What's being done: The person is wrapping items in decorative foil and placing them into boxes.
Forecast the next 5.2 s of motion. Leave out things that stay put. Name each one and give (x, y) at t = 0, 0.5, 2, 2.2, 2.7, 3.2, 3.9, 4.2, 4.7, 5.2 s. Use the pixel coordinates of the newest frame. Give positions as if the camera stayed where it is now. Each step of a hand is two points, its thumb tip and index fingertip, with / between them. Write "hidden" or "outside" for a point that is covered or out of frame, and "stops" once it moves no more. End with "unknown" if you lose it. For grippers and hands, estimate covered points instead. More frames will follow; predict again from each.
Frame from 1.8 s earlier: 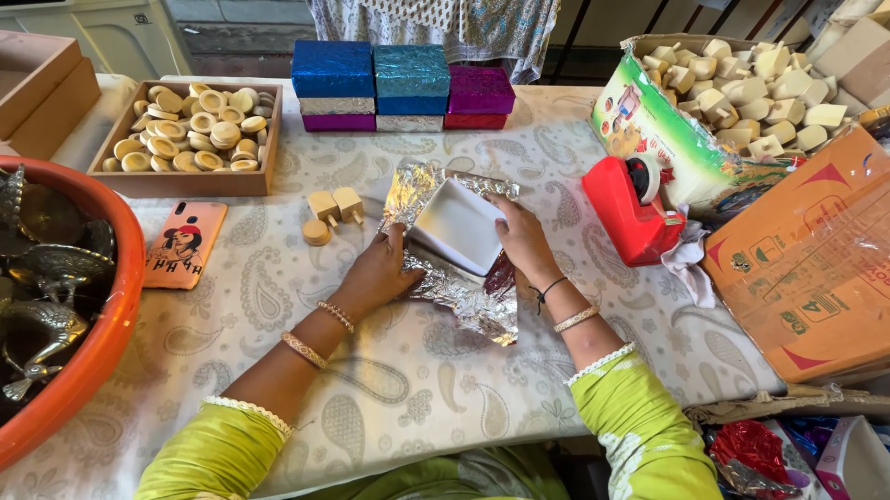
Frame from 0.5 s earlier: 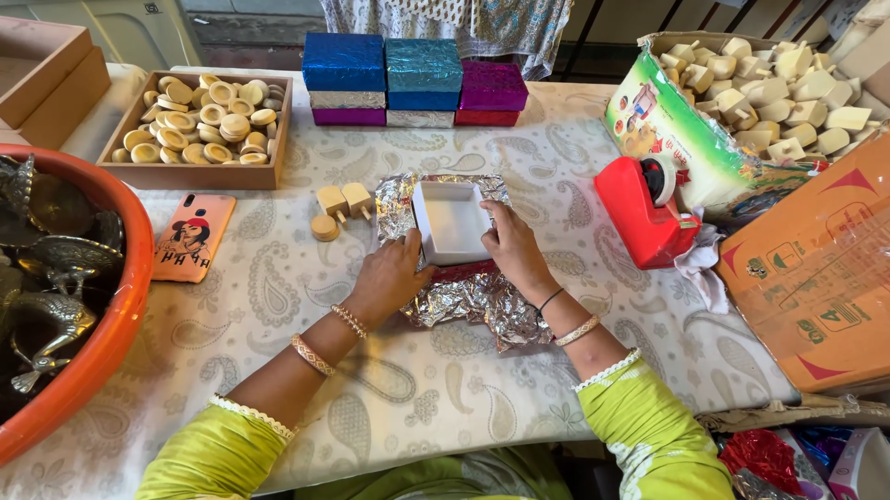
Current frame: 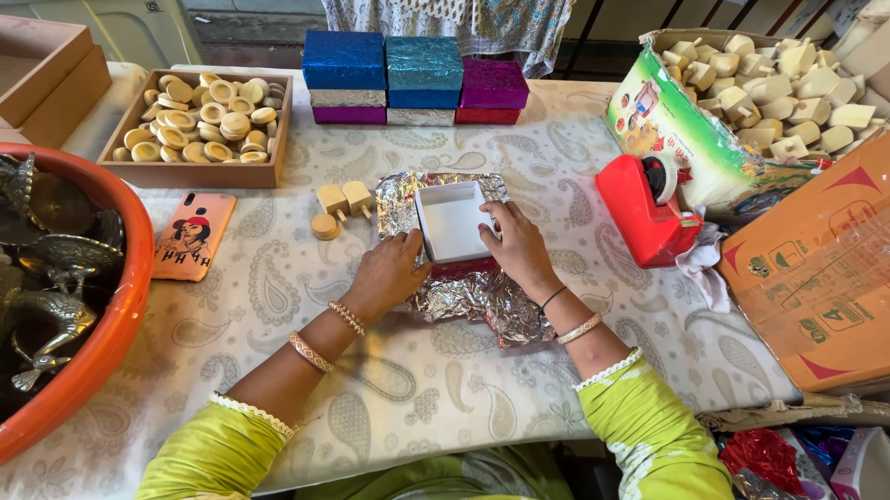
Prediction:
small white open box: (455, 222) (456, 216) (482, 226) stops
wooden spinning top: (357, 197) (355, 192) (418, 156) (477, 200) (462, 203) stops
wooden spinning top: (331, 199) (331, 199) (331, 199) (331, 199) (331, 199) (361, 181) (472, 239) stops
round wooden disc: (324, 225) (324, 225) (324, 225) (324, 225) (324, 225) (324, 225) (324, 225) (324, 225) (324, 225) (349, 214)
left hand: (430, 265)/(414, 240) (360, 201)/(347, 186) (416, 173)/(406, 140) (463, 211)/(474, 183) (432, 197)/(442, 178) (378, 193)/(372, 170) (468, 247)/(461, 237) (456, 215)/(453, 207) (453, 212)/(456, 189) (347, 228)/(339, 205)
right hand: (482, 229)/(484, 210) (437, 294)/(423, 265) (480, 226)/(487, 210) (484, 230)/(491, 209) (486, 234)/(491, 208) (485, 228)/(492, 207) (491, 215)/(491, 214) (484, 225)/(484, 215) (466, 243)/(475, 230) (468, 234)/(472, 231)

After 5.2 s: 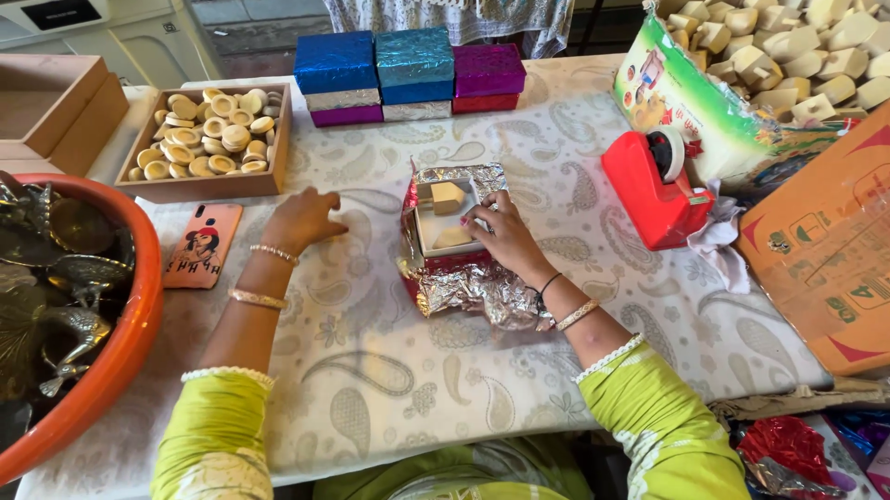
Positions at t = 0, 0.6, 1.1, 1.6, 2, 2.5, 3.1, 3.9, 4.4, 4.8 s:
small white open box: (449, 217) (449, 217) (449, 217) (449, 217) (449, 217) (451, 217) (450, 215) (449, 220) (462, 202) (470, 194)
round wooden disc: (341, 218) (375, 199) (453, 213) (447, 215) (439, 219) stops
left hand: (345, 229)/(337, 207) (378, 214)/(374, 189) (440, 225)/(457, 200) (442, 228)/(448, 222) (427, 230)/(429, 204) (410, 224)/(401, 210) (410, 209)/(405, 209) (406, 210)/(405, 202) (408, 211)/(406, 204) (419, 248)/(426, 235)
right hand: (462, 227)/(468, 223) (474, 212)/(470, 219) (476, 214)/(472, 212) (473, 213)/(478, 207) (474, 223)/(484, 200) (484, 219)/(490, 204) (488, 216)/(491, 202) (488, 211)/(488, 196) (506, 198)/(509, 184) (512, 197)/(518, 183)

